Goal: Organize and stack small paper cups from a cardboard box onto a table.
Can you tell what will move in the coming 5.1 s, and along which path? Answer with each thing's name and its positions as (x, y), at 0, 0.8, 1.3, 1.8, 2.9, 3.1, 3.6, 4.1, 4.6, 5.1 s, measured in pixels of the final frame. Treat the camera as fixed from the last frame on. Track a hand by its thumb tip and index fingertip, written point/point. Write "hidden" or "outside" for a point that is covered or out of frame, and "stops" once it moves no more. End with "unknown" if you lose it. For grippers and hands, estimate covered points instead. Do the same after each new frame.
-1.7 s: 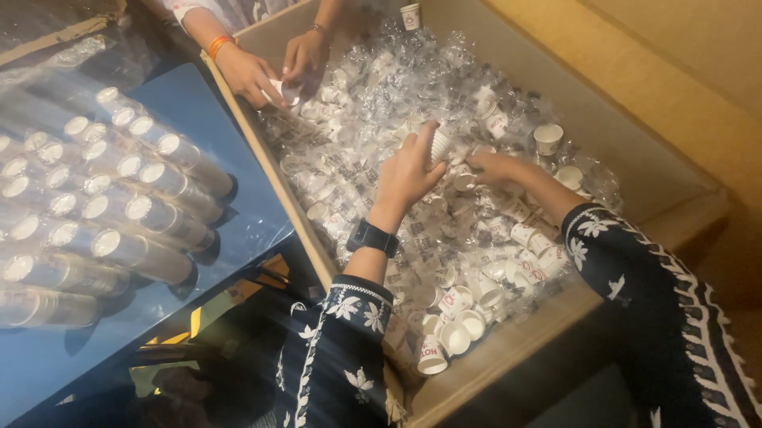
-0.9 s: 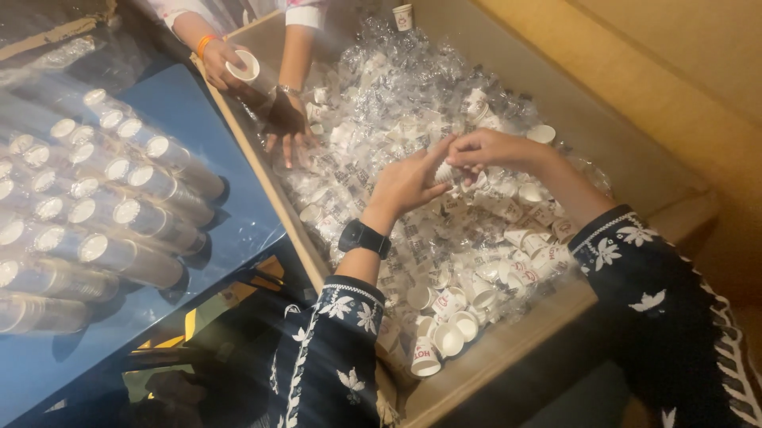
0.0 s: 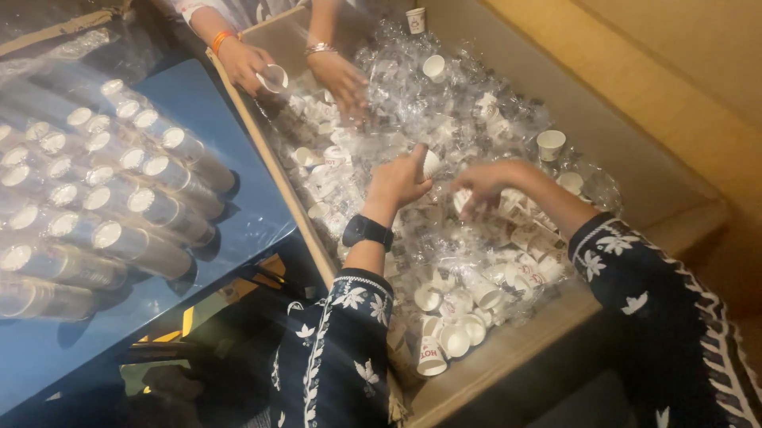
stack of white paper cups: (427, 163) (450, 162) (438, 151) (440, 151) (428, 154) (432, 156) stops
small white paper cup: (463, 202) (457, 146) hidden hidden hidden hidden hidden hidden hidden hidden
left hand: (430, 182)/(423, 149) (455, 179)/(447, 128) (446, 165)/(433, 134) (449, 166)/(435, 132) (436, 168)/(420, 137) (441, 169)/(423, 141) (442, 173)/(430, 121) (436, 176)/(426, 148) (444, 173)/(435, 143) (441, 171)/(429, 144)
right hand: (461, 217)/(450, 200) (464, 150)/(443, 125) (489, 212)/(473, 202) (463, 189)/(449, 185) (532, 152)/(534, 126) (498, 142)/(497, 134) (437, 148)/(433, 163) (512, 180)/(518, 177) (540, 181)/(536, 178) (533, 123)/(533, 121)

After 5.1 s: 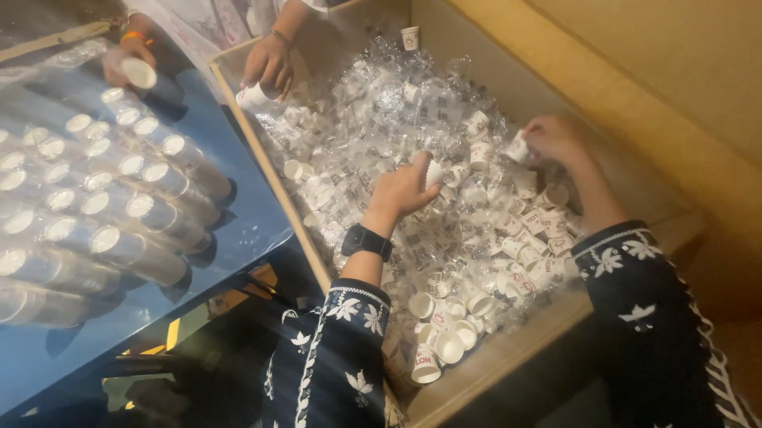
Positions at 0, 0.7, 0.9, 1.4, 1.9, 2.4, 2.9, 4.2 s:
stack of white paper cups: (432, 174) (441, 177) (433, 178) (426, 179) (471, 193) (445, 172) (443, 152) (465, 182)
small white paper cup: hidden hidden hidden hidden hidden (475, 153) (440, 114) hidden
left hand: (436, 187)/(425, 160) (444, 193)/(439, 154) (436, 195)/(432, 155) (427, 196)/(422, 156) (475, 211)/(465, 159) (449, 189)/(436, 146) (453, 174)/(440, 126) (466, 202)/(464, 153)
right hand: (521, 145)/(521, 144) (484, 165)/(491, 170) (500, 211)/(509, 211) (513, 233)/(493, 220) (477, 175)/(467, 150) (469, 157)/(461, 140) (439, 132)/(430, 126) (499, 237)/(480, 215)

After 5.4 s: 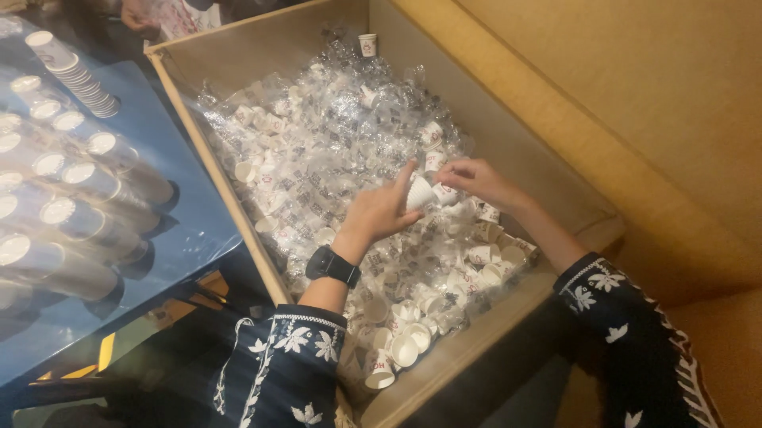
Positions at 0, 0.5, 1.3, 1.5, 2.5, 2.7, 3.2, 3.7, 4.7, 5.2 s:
small white paper cup: hidden hidden (483, 187) (483, 187) (483, 187) (482, 191) (428, 189) hidden hidden hidden
small white paper cup: hidden hidden hidden hidden hidden hidden hidden hidden (463, 225) (433, 180)
left hand: (420, 216)/(411, 158) (430, 221)/(419, 167) (426, 218)/(419, 178) (427, 214)/(417, 174) (426, 216)/(417, 174) (424, 216)/(418, 173) (427, 226)/(411, 172) (424, 217)/(415, 178) (425, 219)/(420, 176) (421, 215)/(404, 173)
right hand: (442, 178)/(436, 180) (446, 169)/(427, 165) (462, 177)/(466, 181) (486, 241)/(501, 247) (467, 238)/(465, 238) (472, 218)/(478, 220) (437, 191)/(424, 170) (481, 223)/(486, 228) (468, 215)/(465, 206) (447, 184)/(450, 175)

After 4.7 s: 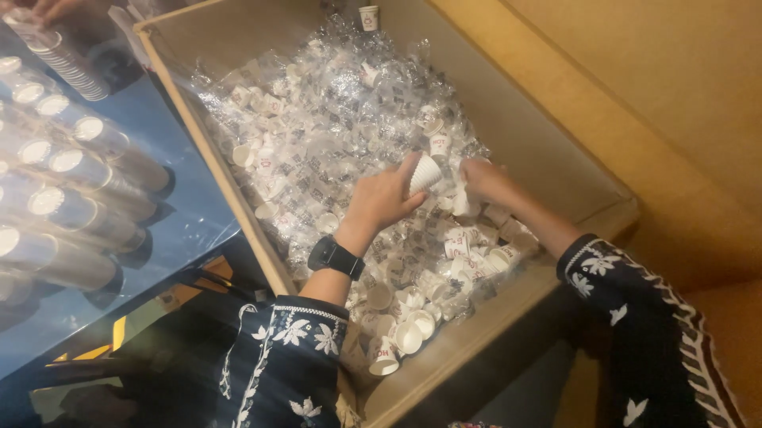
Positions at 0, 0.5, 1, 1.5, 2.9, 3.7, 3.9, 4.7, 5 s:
stack of white paper cups: (423, 174) (415, 170) (400, 199) (362, 145) (162, 207) (155, 219) (136, 221) (155, 219) (155, 219)
small white paper cup: (466, 199) (432, 154) hidden hidden hidden hidden hidden hidden hidden
small white paper cup: hidden hidden hidden hidden hidden (219, 126) (347, 148) (398, 228) hidden
left hand: (424, 195)/(416, 151) (420, 192)/(400, 148) (423, 170)/(409, 161) (303, 179)/(336, 174) (181, 244)/(126, 225) (168, 222)/(122, 211) (153, 235)/(95, 236) (226, 301)/(212, 294) (272, 285)/(270, 279)
right hand: (470, 188)/(467, 179) (446, 157)/(448, 147) (420, 200)/(401, 160) (345, 212)/(342, 195) (173, 204)/(138, 157) (219, 138)/(210, 95) (342, 159)/(340, 136) (380, 194)/(388, 195) (379, 228)/(388, 211)

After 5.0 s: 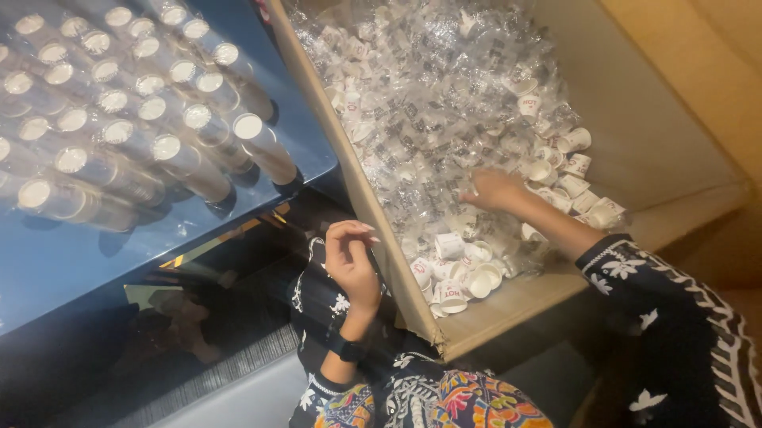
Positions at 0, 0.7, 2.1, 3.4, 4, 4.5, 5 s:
clear plastic sleeve: hidden (459, 205) (282, 236) (162, 186) (172, 171) (162, 183) (131, 207)
small white paper cup: hidden hidden hidden (221, 126) (364, 105) (239, 108) (220, 117)
left hand: (359, 237)/(359, 231) (360, 238)/(366, 233) (324, 181)/(345, 175) (178, 225)/(174, 216) (217, 210)/(212, 201) (198, 228)/(194, 217) (179, 248)/(179, 238)
right hand: (463, 201)/(475, 185) (454, 214)/(450, 190) (344, 178)/(340, 178) (214, 144)/(193, 91) (372, 75)/(364, 83) (239, 112)/(232, 76) (213, 125)/(208, 96)

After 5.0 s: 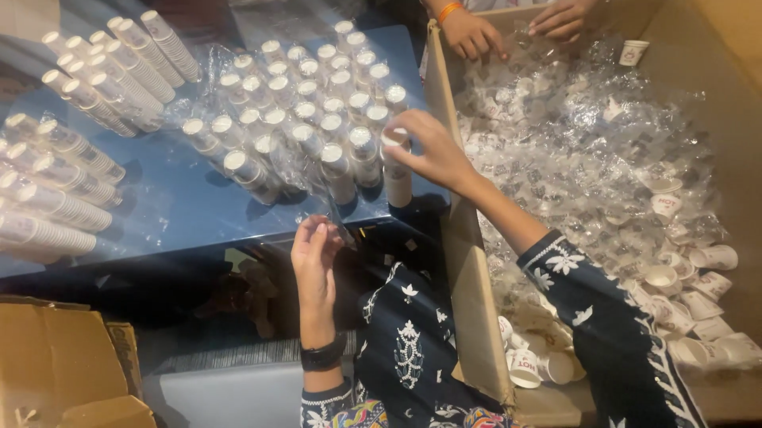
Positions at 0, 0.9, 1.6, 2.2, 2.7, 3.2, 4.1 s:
clear plastic sleeve: (305, 188) (314, 192) (310, 167) (308, 166) (338, 167) (373, 161) (395, 176)
small white paper cup: (395, 143) (389, 140) (398, 129) (365, 172) hidden hidden hidden
small white paper cup: hidden (385, 159) (356, 167) (357, 176) hidden hidden hidden
left hand: (322, 228)/(323, 221) (326, 230)/(335, 212) (348, 189)/(350, 187) (348, 196)/(349, 196) (353, 202)/(339, 184) (378, 175)/(364, 148) (378, 174)/(377, 175)
right hand: (389, 146)/(393, 126) (390, 147)/(390, 129) (400, 134)/(398, 118) (373, 197)/(360, 153) (506, 232)/(503, 217) (416, 181)/(413, 176) (414, 175)/(413, 174)

